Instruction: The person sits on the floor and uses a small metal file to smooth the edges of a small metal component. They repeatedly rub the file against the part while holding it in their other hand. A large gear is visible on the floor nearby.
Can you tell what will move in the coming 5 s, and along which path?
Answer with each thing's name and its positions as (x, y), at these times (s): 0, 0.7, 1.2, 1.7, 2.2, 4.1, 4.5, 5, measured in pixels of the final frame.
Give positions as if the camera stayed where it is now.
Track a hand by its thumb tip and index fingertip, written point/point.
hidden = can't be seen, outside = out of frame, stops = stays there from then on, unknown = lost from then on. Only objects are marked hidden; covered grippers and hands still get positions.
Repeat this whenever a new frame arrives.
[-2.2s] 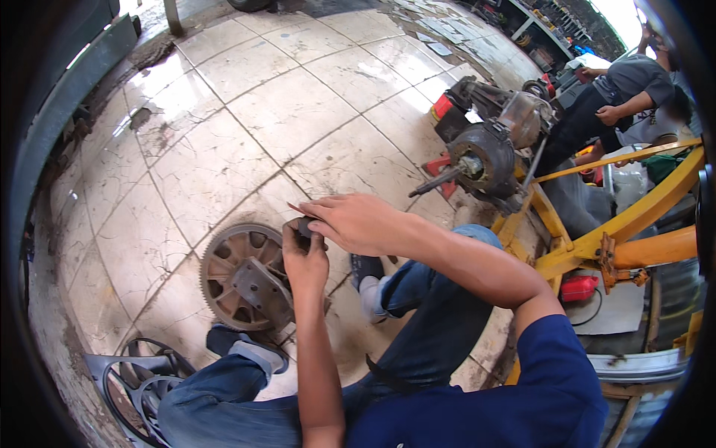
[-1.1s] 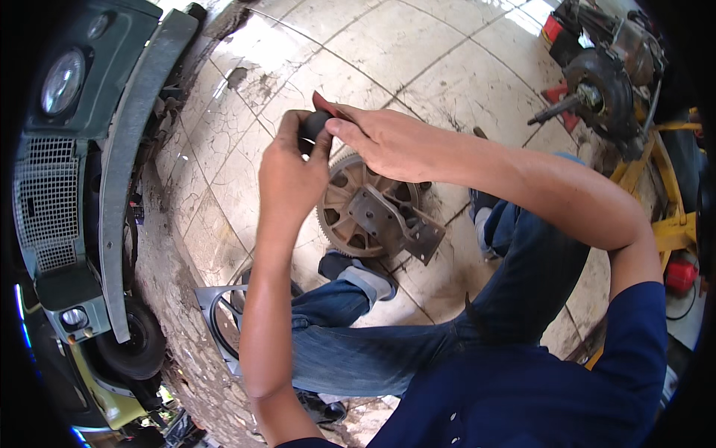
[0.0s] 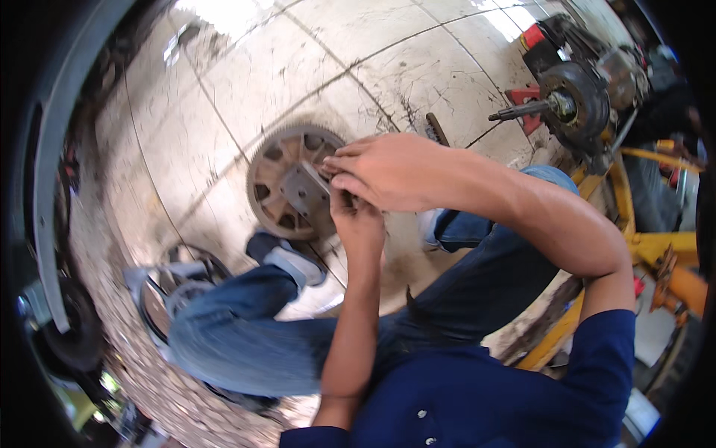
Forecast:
red sandpaper strip: (327, 166) (329, 171) (327, 181) (339, 170) hidden (335, 177) stops
small dark metal bushing: (349, 197) (369, 191) (351, 188) (372, 192) (358, 184) (365, 192) (377, 191) (354, 184)
left hand: (354, 174)/(351, 163) (371, 178)/(368, 171) (363, 181)/(357, 172) (382, 182)/(371, 175) (372, 181)/(365, 173) (377, 182)/(377, 181) (384, 182)/(377, 167) (368, 181)/(365, 171)
right hand: (342, 185)/(336, 168) (347, 185)/(340, 165) (350, 196)/(342, 172) (355, 190)/(344, 162) (360, 194)/(349, 167) (355, 191)/(347, 165) stops

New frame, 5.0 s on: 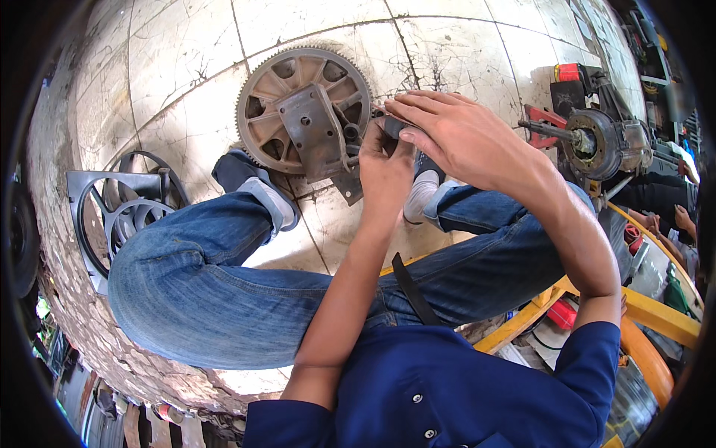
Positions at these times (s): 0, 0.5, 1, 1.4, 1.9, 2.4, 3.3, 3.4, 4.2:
red sandpaper strip: (387, 110) (394, 109) (416, 83) (440, 75) (440, 76) (400, 108) (399, 114) (401, 110) (430, 70)
small dark metal bushing: (394, 128) (418, 151) (412, 124) (416, 112) (424, 119) (409, 133) (416, 149) (417, 149) (335, 84)
left hand: (412, 130)/(410, 119) (429, 137)/(425, 127) (427, 132)/(421, 129) (426, 124)/(417, 112) (438, 135)/(410, 102) (434, 140)/(410, 121) (438, 152)/(419, 141) (434, 148)/(415, 138) (331, 98)/(329, 76)
right hand: (407, 135)/(401, 103) (410, 135)/(404, 101) (436, 96)/(416, 79) (463, 90)/(442, 68) (460, 93)/(443, 73) (418, 135)/(408, 105) (418, 130)/(406, 118) (417, 128)/(404, 120) (443, 92)/(434, 88)

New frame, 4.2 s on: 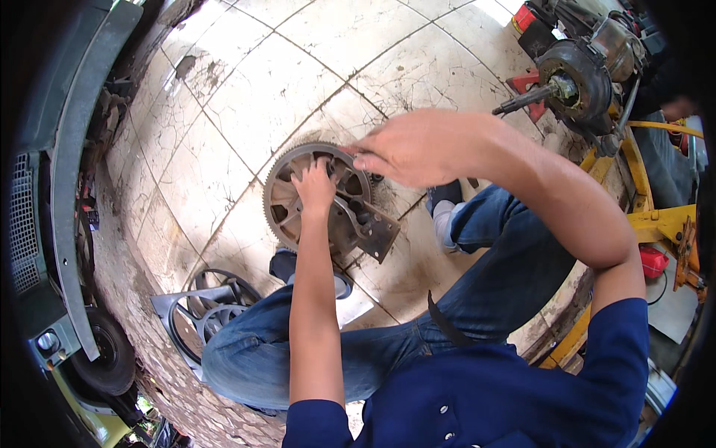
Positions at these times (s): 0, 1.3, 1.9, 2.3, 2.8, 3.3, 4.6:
red sandpaper strip: (351, 150) (343, 77) (306, 149) (309, 157) (320, 136) (332, 151) (342, 137)
small dark metal bushing: (355, 206) (325, 150) (318, 170) (327, 181) (340, 175) (349, 185) (340, 167)
left hand: (334, 179)/(323, 163) (323, 153)/(329, 130) (347, 166)/(334, 147) (343, 167)/(346, 149) (347, 171)/(352, 155) (353, 168)/(360, 158) (361, 164)/(346, 160)
right hand: (364, 166)/(370, 156) (363, 89)/(354, 77) (346, 170)/(312, 138) (340, 183)/(319, 144) (338, 168)/(322, 132) (353, 169)/(336, 143) (345, 149)/(343, 134)

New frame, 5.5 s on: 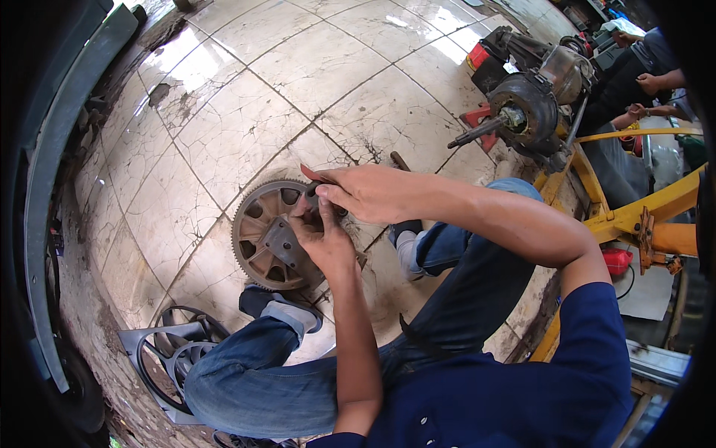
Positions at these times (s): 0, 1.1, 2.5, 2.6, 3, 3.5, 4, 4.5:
red sandpaper strip: (312, 174) (314, 167) (313, 190) (310, 186) (304, 195) (309, 187) (305, 199) (308, 179)
small dark metal bushing: (315, 192) (333, 197) (333, 209) hidden hidden hidden hidden (328, 209)
left hand: (326, 198)/(312, 194) (340, 197)/(330, 189) (317, 203)/(322, 190) (321, 203)/(329, 189) (318, 210)/(327, 193) (323, 206)/(329, 190) (315, 206)/(321, 189) (325, 201)/(315, 184)
right hand: (322, 188)/(311, 178) (326, 187)/(317, 166) (331, 215)/(317, 182) (326, 213)/(313, 180) (324, 219)/(308, 186) (320, 214)/(308, 184) (320, 217)/(311, 188) (317, 205)/(309, 179)

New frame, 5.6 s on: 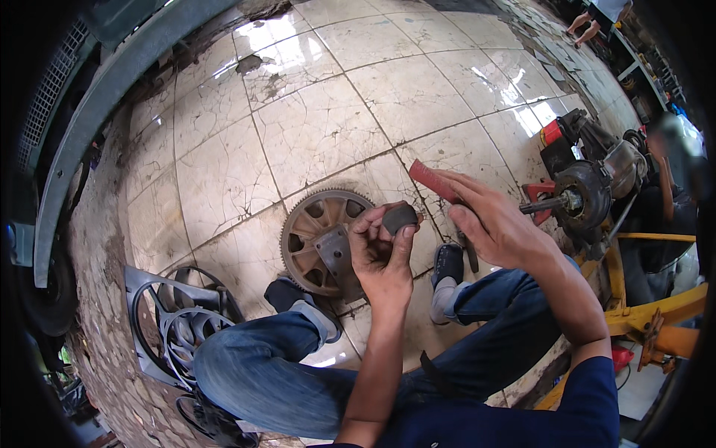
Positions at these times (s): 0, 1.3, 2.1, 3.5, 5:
red sandpaper strip: (431, 179) (405, 195) hidden hidden (403, 200)
small dark metal bushing: (399, 218) (403, 236) (379, 239) (391, 241) (407, 240)
left hand: (409, 226)/(386, 207) (416, 228)/(405, 221) (402, 226)/(392, 219) (406, 227)/(398, 217) (419, 228)/(410, 215)
right hand: (449, 212)/(429, 170) (409, 226)/(400, 200) (402, 235)/(390, 209) (406, 236)/(396, 211) (414, 218)/(405, 201)

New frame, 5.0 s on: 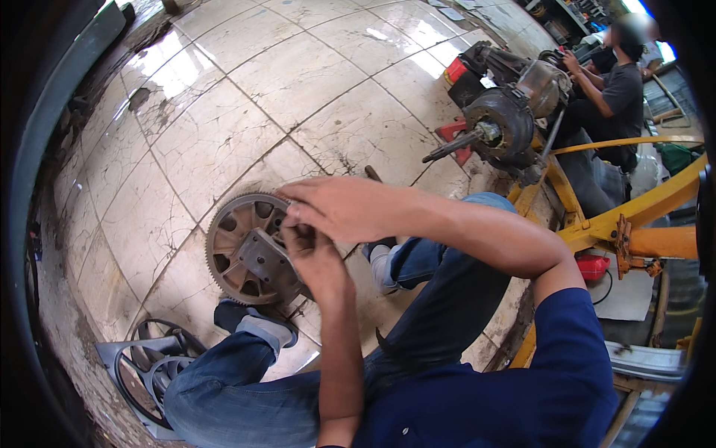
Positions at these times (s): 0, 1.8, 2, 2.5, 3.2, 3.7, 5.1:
red sandpaper strip: (281, 195) (285, 196) (282, 210) (292, 189) (293, 201) hidden hidden
small dark metal bushing: (304, 232) (312, 230) (298, 234) (320, 227) (314, 231) (321, 234) (325, 232)
left hand: (311, 216)/(300, 205) (314, 219)/(300, 209) (308, 213)/(297, 204) (332, 212)/(323, 203) (325, 212)/(314, 198) (332, 211)/(320, 199) (333, 212)/(322, 201)
right hand: (293, 212)/(287, 194) (299, 224)/(294, 199) (298, 231)/(289, 202) (300, 212)/(299, 191) (302, 219)/(298, 195) (303, 220)/(297, 194) unknown

